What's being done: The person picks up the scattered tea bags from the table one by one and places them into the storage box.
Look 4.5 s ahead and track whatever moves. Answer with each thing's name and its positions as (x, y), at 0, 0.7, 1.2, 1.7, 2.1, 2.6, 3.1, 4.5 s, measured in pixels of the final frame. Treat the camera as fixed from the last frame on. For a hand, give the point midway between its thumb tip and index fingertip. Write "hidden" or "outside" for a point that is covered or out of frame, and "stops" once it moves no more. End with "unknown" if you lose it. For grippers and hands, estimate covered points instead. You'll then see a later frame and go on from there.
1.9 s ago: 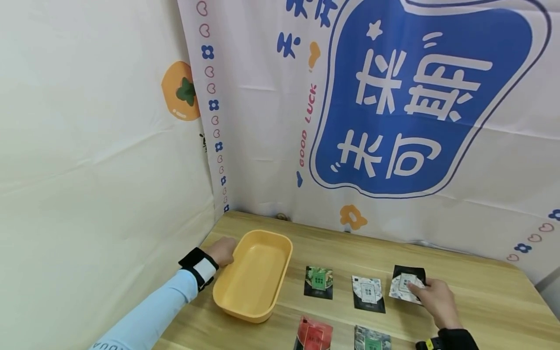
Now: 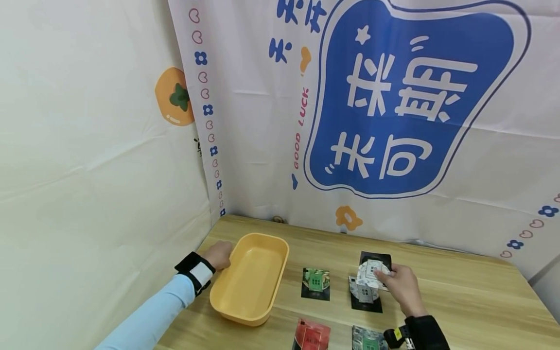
white and black tea bag: (374, 270) (361, 266) (352, 262) (345, 257) (339, 254) (331, 254) (324, 253) (296, 256)
right hand: (370, 273) (358, 268) (354, 266) (348, 262) (342, 259) (334, 258) (326, 257) (299, 260)

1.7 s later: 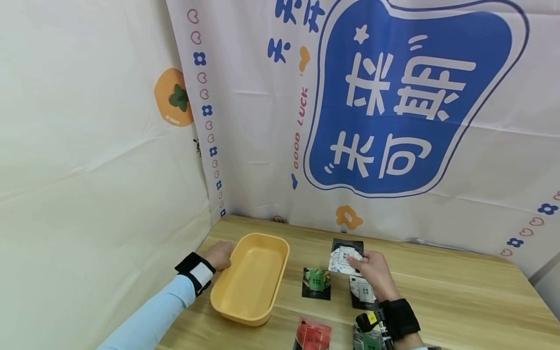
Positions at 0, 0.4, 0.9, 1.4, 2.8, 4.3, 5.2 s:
white and black tea bag: (346, 257) (339, 254) (331, 253) (324, 252) (296, 256) (256, 292) (256, 292)
right hand: (348, 262) (342, 259) (334, 258) (326, 256) (299, 260) (260, 263) (316, 256)

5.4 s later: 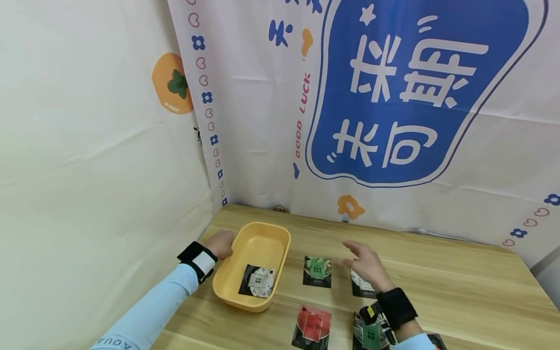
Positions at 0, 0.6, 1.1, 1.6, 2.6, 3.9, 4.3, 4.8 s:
white and black tea bag: (361, 284) (361, 284) (367, 281) (370, 282) (369, 285) (360, 269) (357, 265) (350, 264)
right hand: (332, 249) (363, 268) (355, 274) (357, 276) (368, 278) (361, 262) (356, 259) (348, 257)

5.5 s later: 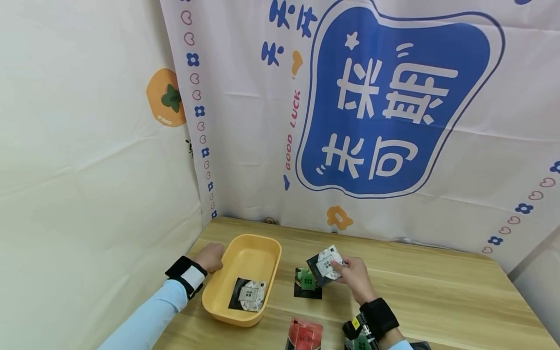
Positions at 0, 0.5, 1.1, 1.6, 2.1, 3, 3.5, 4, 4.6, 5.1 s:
white and black tea bag: (326, 265) (313, 266) (301, 269) (291, 270) (280, 268) (257, 275) (246, 286) (238, 298) stops
right hand: (324, 262) (311, 262) (300, 265) (289, 264) (278, 263) (256, 271) (247, 282) (260, 266) (286, 262) (293, 273)

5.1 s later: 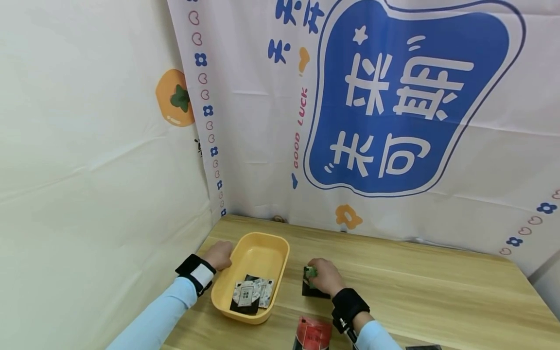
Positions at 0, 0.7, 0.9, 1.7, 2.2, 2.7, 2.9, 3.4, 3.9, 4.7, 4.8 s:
green and black tea bag: (314, 281) (314, 280) (314, 280) (315, 279) (320, 280) (324, 272) (322, 271) (318, 267) (313, 264) (301, 260) (298, 262)
right hand: (301, 272) (303, 279) (303, 275) (310, 275) (321, 278) (324, 272) (321, 271) (315, 266) (315, 265) (299, 259) (297, 260)

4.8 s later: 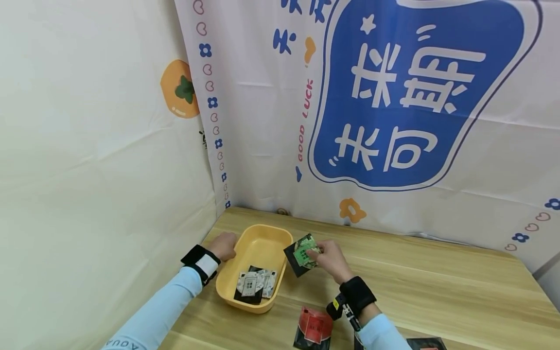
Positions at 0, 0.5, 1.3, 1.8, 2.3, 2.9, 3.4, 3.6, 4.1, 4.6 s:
green and black tea bag: (301, 255) (289, 258) (273, 265) (266, 269) (257, 273) (248, 274) stops
right hand: (300, 254) (285, 256) (275, 261) (268, 262) (255, 269) (277, 257) (303, 298) (303, 313) (303, 318) (305, 319)

